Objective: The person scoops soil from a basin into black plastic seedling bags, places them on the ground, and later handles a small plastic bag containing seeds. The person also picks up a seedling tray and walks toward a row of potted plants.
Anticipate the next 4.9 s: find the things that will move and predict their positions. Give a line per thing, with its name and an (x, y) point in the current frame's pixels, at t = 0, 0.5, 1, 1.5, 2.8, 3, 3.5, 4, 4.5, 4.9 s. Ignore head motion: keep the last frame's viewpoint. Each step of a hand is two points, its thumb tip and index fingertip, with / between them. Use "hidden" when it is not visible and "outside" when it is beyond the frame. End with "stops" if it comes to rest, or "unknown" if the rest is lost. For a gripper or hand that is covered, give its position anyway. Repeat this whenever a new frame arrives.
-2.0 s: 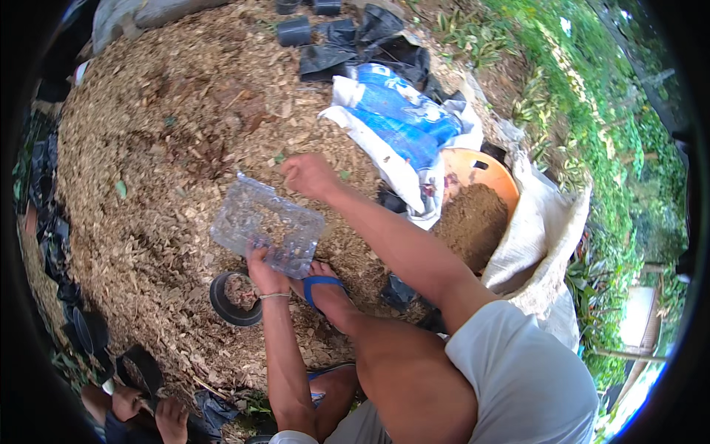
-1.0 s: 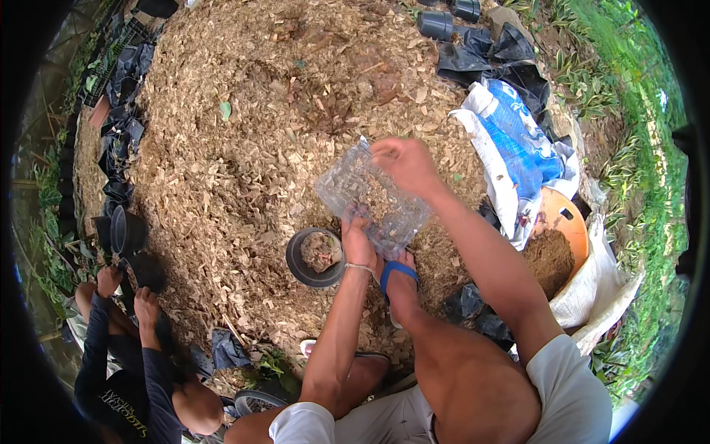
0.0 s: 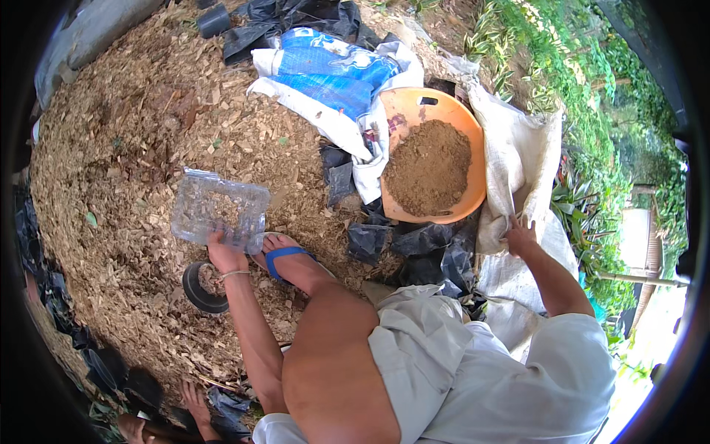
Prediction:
dirty beige woven sack: (516, 166) (509, 171) (509, 171) (509, 171) (509, 171) (509, 171) (550, 160) (553, 156) (534, 183) (532, 183)
black plastic seedling bag: (422, 242) (422, 242) (394, 162) (146, 327) (406, 188) stops
left hand: (217, 231)/(211, 223) (216, 233)/(211, 226) (226, 232)/(216, 225) (233, 218)/(227, 213) (216, 225)/(205, 229) (213, 227)/(189, 242) (219, 214)/(183, 231) (216, 216)/(176, 225) (220, 209)/(188, 201) (220, 206)/(190, 203)
right hand: (514, 251)/(510, 237) (449, 283)/(432, 257) (425, 149)/(421, 147) (144, 302)/(147, 287) (433, 230)/(442, 198) (457, 254)/(461, 219) (555, 237)/(557, 234) (575, 194)/(573, 199) (495, 225)/(514, 227) (563, 207)/(567, 207)

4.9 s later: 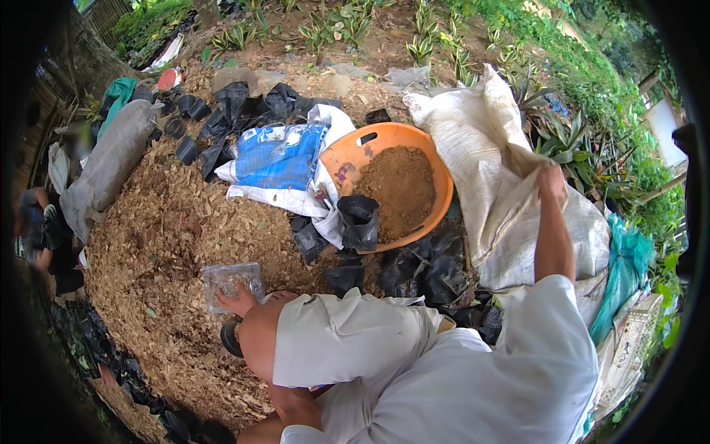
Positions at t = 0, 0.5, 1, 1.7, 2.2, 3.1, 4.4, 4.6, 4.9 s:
blue and white woven sack: (283, 163) (283, 163) (283, 163) (283, 163) (289, 163) (228, 192) (291, 16) (330, 1) (367, 68)
dirty beige woven sack: (488, 161) (408, 94) (414, 106) (349, 135) stops
left hand: (237, 283)/(217, 286) (236, 286)/(219, 287) (249, 279)/(226, 284) (247, 278)/(228, 275) (258, 269)/(244, 260) (158, 211)/(169, 209) (248, 265)/(234, 258) (253, 269)/(239, 264) (264, 272)/(251, 267)
right hand: (545, 163)/(552, 160) (347, 81)/(344, 72) (400, 139)/(403, 135) (287, 192)/(289, 173) (341, 203)/(348, 196) (289, 177)/(273, 164) outside outside (426, 35)/(406, 23)

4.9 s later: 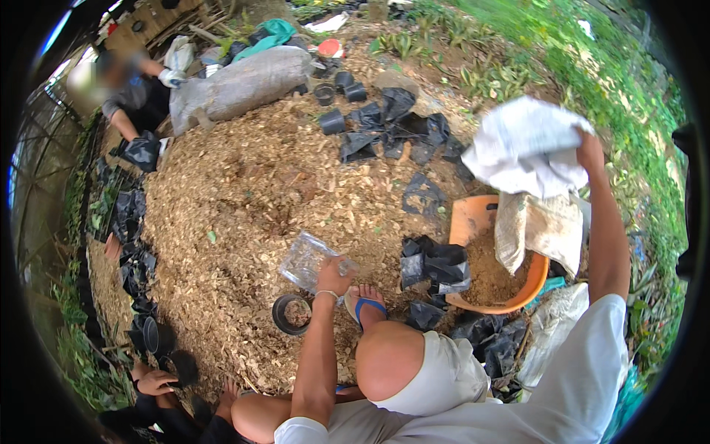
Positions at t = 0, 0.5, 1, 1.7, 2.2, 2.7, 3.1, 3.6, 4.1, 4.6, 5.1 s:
blue and white woven sack: (528, 147) (517, 173) (521, 173) (521, 173) (521, 173) (529, 174) (461, 136) (389, 180) (394, 176) (387, 188) (386, 188)
dirty beige woven sack: (538, 228) (538, 228) (538, 228) (538, 228) (538, 228) (538, 228) (538, 228) (542, 209) (523, 207) (559, 163) (559, 152)
black plastic seedling bag: (358, 145) (358, 145) (358, 145) (362, 149) (355, 172) (349, 191) (373, 188) hidden hidden hidden hidden
left hand: (354, 270)/(343, 258) (357, 269)/(346, 258) (369, 252)/(361, 241) (351, 217)/(347, 206) (341, 193)/(336, 181) (336, 207)/(326, 190) (375, 185)/(339, 152) (334, 222)/(319, 201) (347, 206)/(343, 211) (325, 216)/(313, 215) (365, 215)/(338, 206)
right hand: (585, 145)/(575, 126) (536, 188)/(534, 171) (420, 193)/(414, 182) (377, 150)/(373, 145) (371, 182)/(362, 177) (511, 190)/(509, 185) (427, 147)/(427, 130) (534, 215)/(568, 202) (533, 231)/(541, 226) (612, 136)/(614, 130) (612, 159)/(605, 152)

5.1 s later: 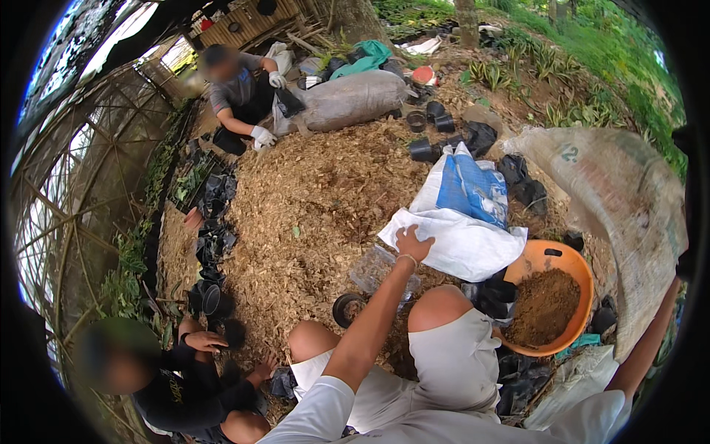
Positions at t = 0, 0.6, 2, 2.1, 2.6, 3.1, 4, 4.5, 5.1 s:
blue and white woven sack: (457, 219) (456, 219) (385, 225) (382, 229) (411, 198) (403, 204) (387, 199) (375, 206) (375, 206)
dirty beige woven sack: (616, 205) (601, 251) (582, 231) stops
black plastic seedling bag: (467, 159) (467, 159) (467, 159) (467, 159) (467, 159) (467, 159) (493, 149) (464, 166) (457, 167)
left hand: (434, 240)/(413, 227) (403, 243)/(381, 237) (303, 210)/(292, 205) (297, 214)/(289, 209) (376, 201)/(381, 186) (394, 219)/(401, 213) (381, 207)/(383, 196) (440, 185)/(438, 177) (433, 183)/(426, 171)
right hand: (662, 217)/(658, 208) (654, 274)/(657, 266) (500, 197)/(512, 194) (501, 192)/(513, 187) (490, 197)/(495, 195) (495, 190)/(497, 182) (505, 151)/(507, 148) (490, 170)/(490, 159) (485, 167)/(480, 158)

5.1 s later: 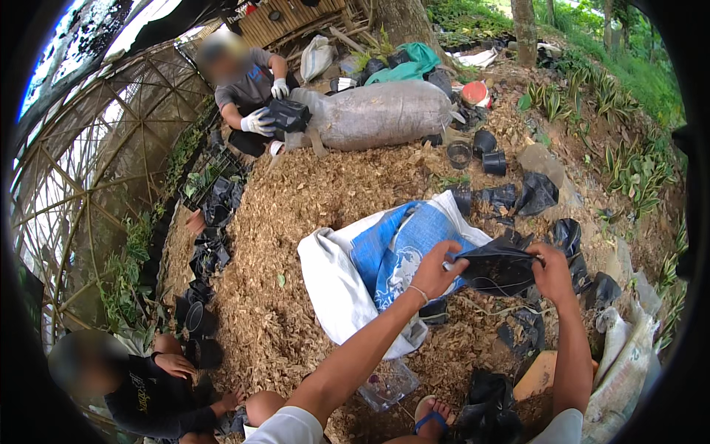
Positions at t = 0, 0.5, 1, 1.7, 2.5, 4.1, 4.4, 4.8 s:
blue and white woven sack: (383, 266) (389, 257) (360, 243) (352, 252) (360, 266) (525, 244) (612, 230) (637, 318)
black plastic seedling bag: (499, 268) (550, 277) (566, 295) (541, 307) (540, 311) stops
left hand: (462, 267)/(456, 247) (402, 272)/(407, 262) (328, 240)/(328, 234) (316, 259)/(315, 253) (325, 273)/(326, 265) (427, 299)/(447, 266) (446, 293)/(463, 257) (444, 323)/(460, 290)
right hand: (538, 260)/(535, 246) (584, 275)/(584, 265) (571, 318)/(580, 311) (531, 326)/(534, 321) (523, 336)/(528, 329) (575, 265)/(570, 262) (662, 256)/(661, 252) (637, 358)/(632, 355)

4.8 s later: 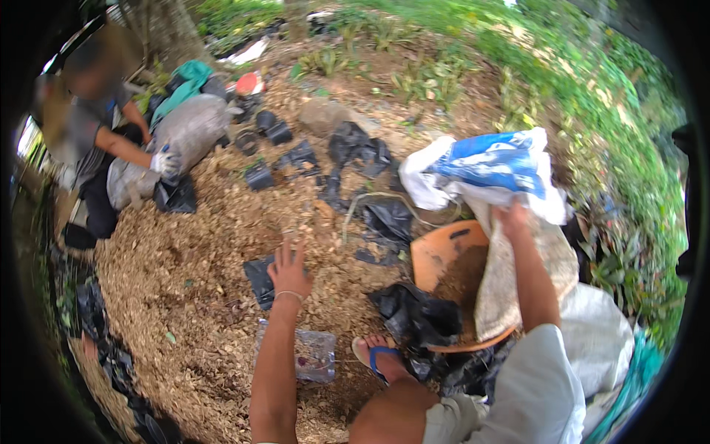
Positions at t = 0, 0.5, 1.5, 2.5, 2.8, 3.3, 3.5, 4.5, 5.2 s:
blue and white woven sack: (486, 170) (488, 187) stops
dirty beige woven sack: (532, 266) (532, 266) (532, 266) (532, 266) (532, 266) (532, 266) (532, 266) (532, 266) (553, 265)
large white woven sack: (593, 336) (593, 336) (584, 350) (583, 350) (587, 346) (600, 358) (597, 349) stops
left hand: (309, 277)/(300, 243) (306, 304)/(287, 271) (330, 354)/(324, 339) (349, 391)/(340, 379) (327, 381)/(319, 369) (310, 363)/(305, 352) (309, 358)/(304, 348) (314, 345)/(305, 331) (307, 361)/(299, 349)
right hand: (513, 193)/(508, 195) (489, 210)/(475, 211) (559, 367)/(559, 364) (521, 328)/(526, 319) (525, 317)/(526, 314) (571, 328)/(570, 321) (545, 329)/(542, 325) (525, 324)/(541, 305) (546, 276)/(558, 252)

